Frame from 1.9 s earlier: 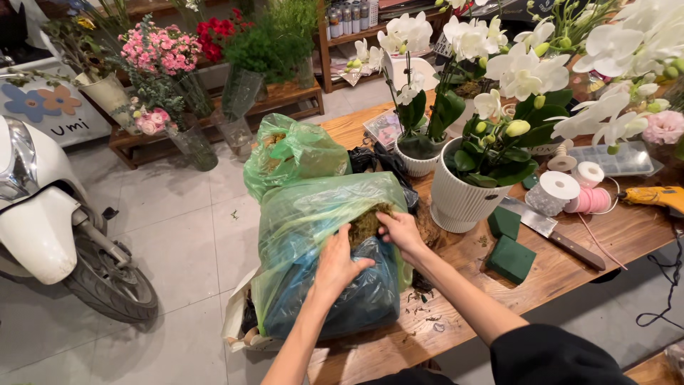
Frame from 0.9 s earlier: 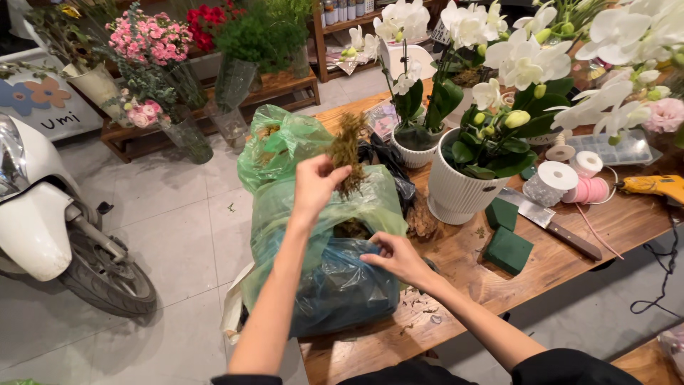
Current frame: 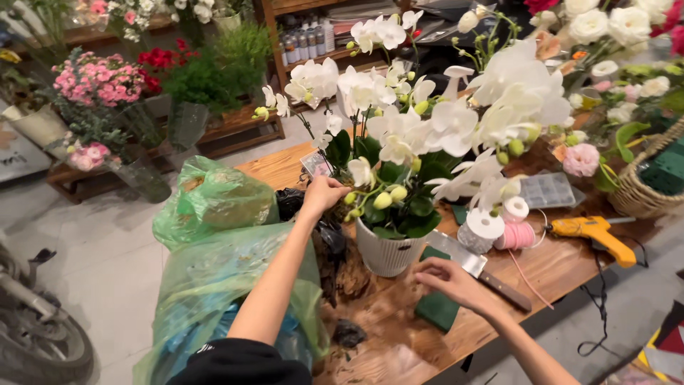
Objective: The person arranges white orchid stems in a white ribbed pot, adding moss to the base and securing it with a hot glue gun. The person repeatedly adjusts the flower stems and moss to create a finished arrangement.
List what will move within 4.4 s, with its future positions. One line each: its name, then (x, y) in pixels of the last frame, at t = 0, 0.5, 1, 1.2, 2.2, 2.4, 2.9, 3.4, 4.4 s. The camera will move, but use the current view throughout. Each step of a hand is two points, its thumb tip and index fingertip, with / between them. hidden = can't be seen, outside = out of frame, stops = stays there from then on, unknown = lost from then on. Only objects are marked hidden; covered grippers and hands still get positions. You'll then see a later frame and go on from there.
green and blue plastic bag of moss: (235, 305) (235, 305) (235, 305) (235, 305) (235, 305) (235, 305) (235, 305) (241, 320) (238, 315)
left hand: (358, 191)/(352, 192) (367, 199)/(370, 202) (360, 206)/(356, 210) (374, 218)/(370, 217) (368, 232)/(363, 215) (363, 220)/(365, 214) (330, 278)/(333, 283) (251, 350)/(256, 352) (270, 274)/(263, 281)
right hand: (417, 278)/(412, 276) (449, 251)/(445, 253) (439, 226)/(436, 216) (436, 224)/(436, 215) (428, 226)/(425, 215) (427, 225)/(424, 215) (396, 300)/(391, 302) (268, 327)/(260, 311) (281, 303)/(274, 272)

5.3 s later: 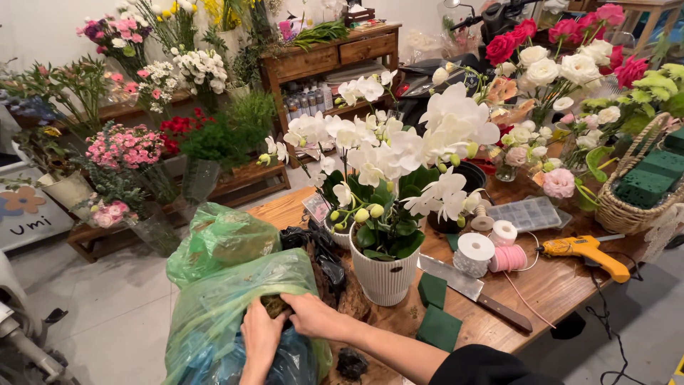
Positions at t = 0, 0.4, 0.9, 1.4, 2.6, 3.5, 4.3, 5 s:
green and blue plastic bag of moss: (246, 326) (244, 337) (242, 353) (249, 347) stops
small clump of moss: (275, 306) (267, 307) (260, 312) (357, 287) hidden hidden hidden hidden
left hand: (291, 312)/(266, 306) (273, 296)/(268, 299) (264, 322)/(261, 316) (365, 300)/(365, 291) (431, 269)/(433, 257) (432, 271)/(421, 250) (439, 265)/(428, 245) (403, 284)/(406, 272)
right hand: (297, 319)/(287, 315) (291, 324)/(276, 305) (287, 317)/(281, 295) (353, 307)/(353, 274) (412, 260)/(421, 243) (427, 253)/(437, 253) (427, 250)/(432, 244) (433, 270)/(431, 269)

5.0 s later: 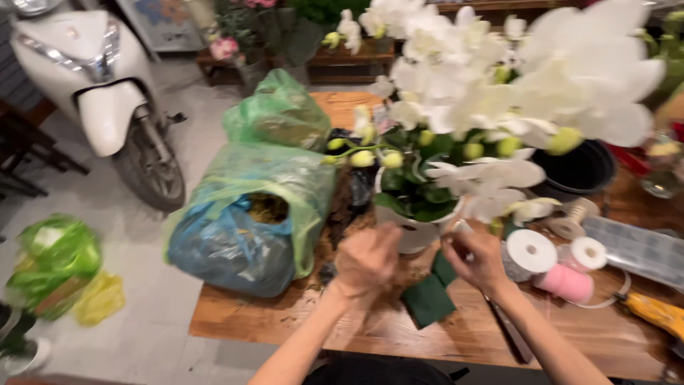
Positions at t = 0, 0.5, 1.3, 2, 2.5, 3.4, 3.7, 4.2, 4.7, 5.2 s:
left hand: (391, 244)/(403, 235) (293, 211)/(274, 185) (296, 201)/(287, 201) (294, 218)/(296, 214) (290, 222)/(294, 214) (277, 209)/(275, 212) (275, 205)/(283, 208) (273, 207)/(277, 207) (276, 231)/(264, 209) (283, 243)/(275, 227)
right hand: (446, 246)/(444, 244) (288, 237)/(279, 232) (298, 216)/(290, 192) (298, 211)/(287, 187) (295, 217)/(281, 193) (272, 232)/(290, 223) (266, 222)/(278, 213) (269, 217)/(268, 213) (282, 195)/(289, 195) (297, 169)/(297, 168)

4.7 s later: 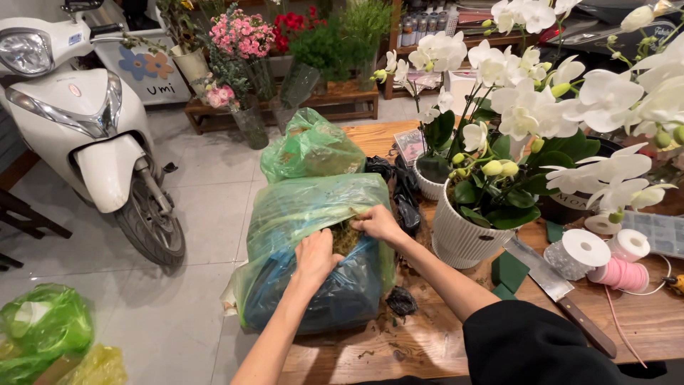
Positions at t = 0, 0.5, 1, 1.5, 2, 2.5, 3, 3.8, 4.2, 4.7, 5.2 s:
thick clump of moss: (344, 235) (357, 221) (355, 231) (377, 197) (408, 220) (540, 239) (552, 201) (538, 190) (555, 177) (532, 192) (540, 194)
left hand: (345, 264)/(328, 243) (352, 275)/(338, 261) (344, 246)/(344, 246) (351, 270)/(346, 244) (418, 232)/(406, 211) (553, 250)/(540, 256) (568, 218)/(559, 219) (563, 206)/(549, 208) (569, 224)/(566, 224) (564, 225)/(557, 222) (551, 223)/(554, 230)
right hand: (348, 226)/(351, 226) (368, 198)/(367, 197) (347, 257)/(350, 226) (371, 200)/(374, 203) (420, 236)/(418, 222) (548, 253)/(559, 261) (556, 202)/(541, 196) (530, 185)/(525, 182) (562, 162)/(563, 158) (543, 177)/(535, 169) (542, 175)/(545, 169)

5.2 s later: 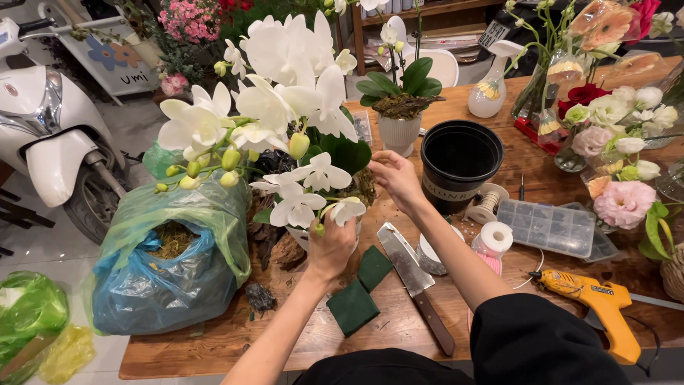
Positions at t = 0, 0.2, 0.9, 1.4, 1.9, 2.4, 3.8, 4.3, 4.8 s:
left hand: (345, 219)/(351, 226) (345, 220)/(348, 232) (352, 213)/(348, 211) (346, 241)/(345, 238) (363, 250)/(360, 222) (354, 246)/(347, 221) (349, 251)/(344, 222) (352, 257)/(357, 238) (351, 252)/(358, 239)
right hand: (365, 166)/(372, 159) (352, 166)/(360, 159) (363, 194)/(352, 177) (347, 201)/(354, 172) (352, 205)/(354, 171) (349, 209)/(357, 168) (351, 219)/(349, 186) (353, 222)/(349, 213) (359, 208)/(358, 186)

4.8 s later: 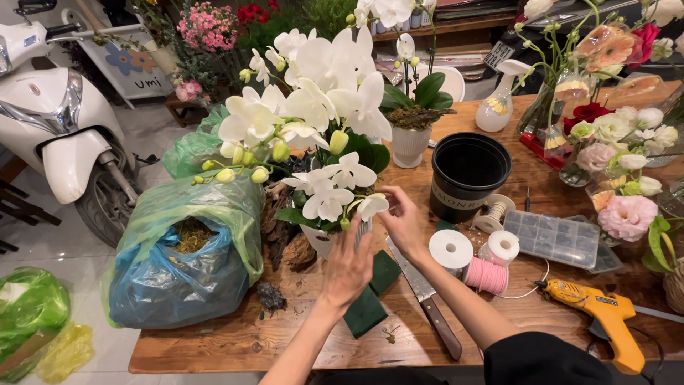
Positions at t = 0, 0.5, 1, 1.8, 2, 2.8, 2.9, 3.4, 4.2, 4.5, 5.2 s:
thick clump of moss: (371, 193) (371, 193) (371, 193) (371, 193) (371, 193) (350, 220) (349, 220) (356, 211) (364, 208) (369, 208) (352, 219)
left hand: (366, 252)/(374, 239) (363, 250)/(371, 243) (371, 245)/(375, 230) (374, 248)/(382, 239) (365, 246)/(371, 237) (313, 245)/(324, 246) (323, 251)/(332, 252) (349, 234)/(354, 228) (353, 225)/(355, 222) (365, 227)/(369, 225) (349, 248)/(352, 241)
right hand: (375, 211)/(375, 190) (386, 188)/(384, 175) (388, 183)/(384, 171) (383, 202)/(387, 181) (382, 208)/(381, 182) (363, 228)/(366, 215) (365, 226)/(368, 216) (374, 222)/(383, 189) (370, 216)/(375, 199) (364, 215)/(365, 206) (348, 232)/(361, 204)

